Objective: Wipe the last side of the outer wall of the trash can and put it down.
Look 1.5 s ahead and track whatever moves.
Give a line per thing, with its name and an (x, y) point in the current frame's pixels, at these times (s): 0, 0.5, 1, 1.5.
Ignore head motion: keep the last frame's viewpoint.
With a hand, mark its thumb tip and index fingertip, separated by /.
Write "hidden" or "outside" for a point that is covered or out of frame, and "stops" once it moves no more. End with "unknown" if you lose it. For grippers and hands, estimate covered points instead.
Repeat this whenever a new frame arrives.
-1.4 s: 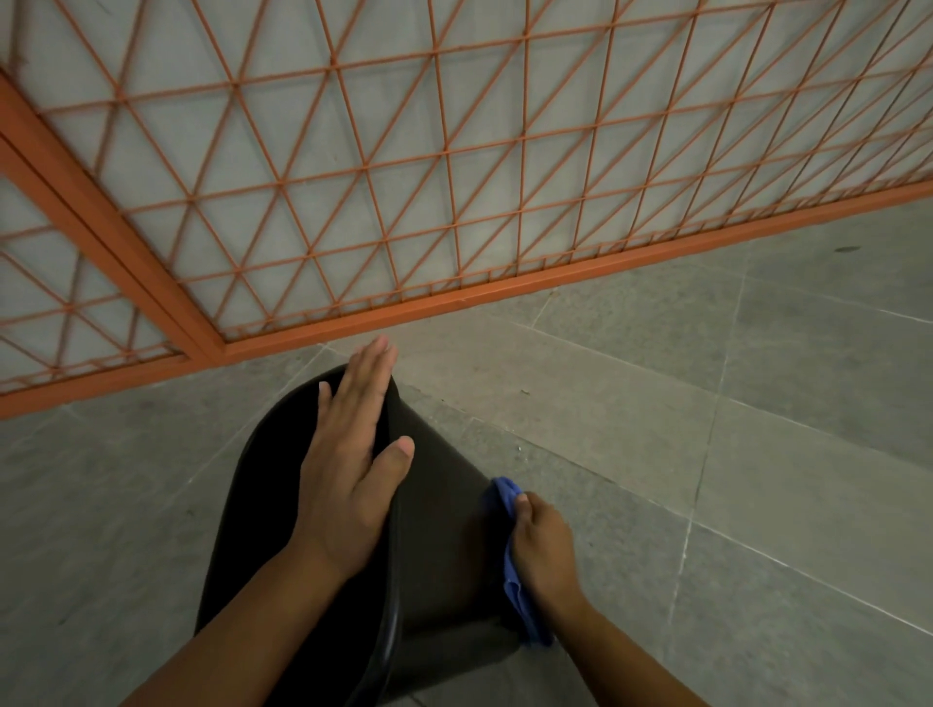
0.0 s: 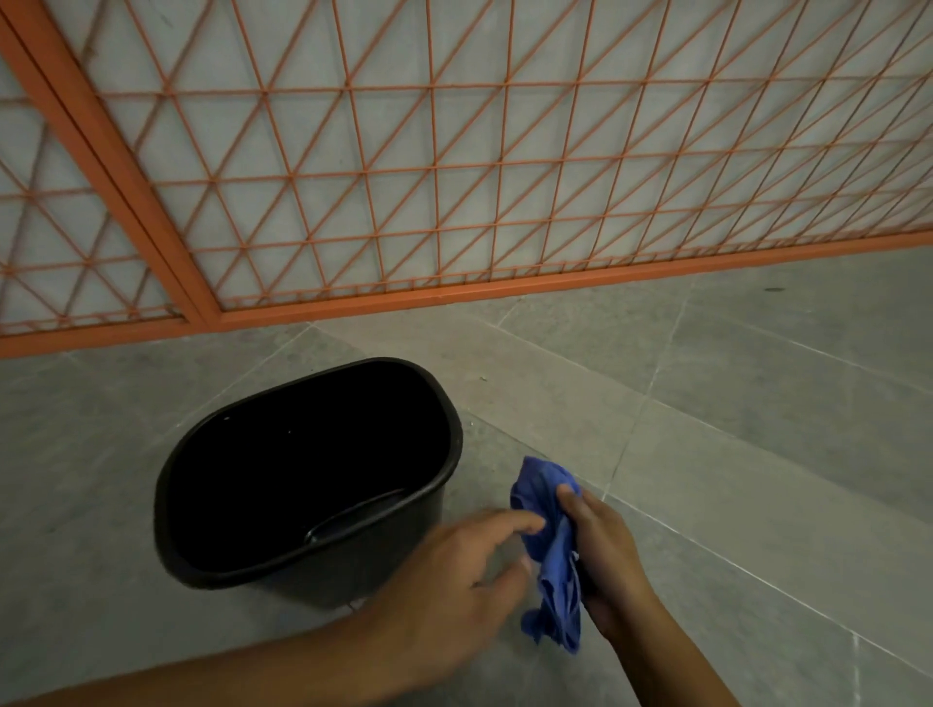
blue cloth: (551, 551) (546, 551) (535, 528) (524, 516)
left hand: (531, 541)/(552, 508) (524, 501)/(536, 515) (512, 490)/(510, 481) (509, 523)/(492, 495)
right hand: (558, 483)/(537, 483) (579, 514)/(585, 463) (552, 486)/(546, 473) (561, 513)/(554, 499)

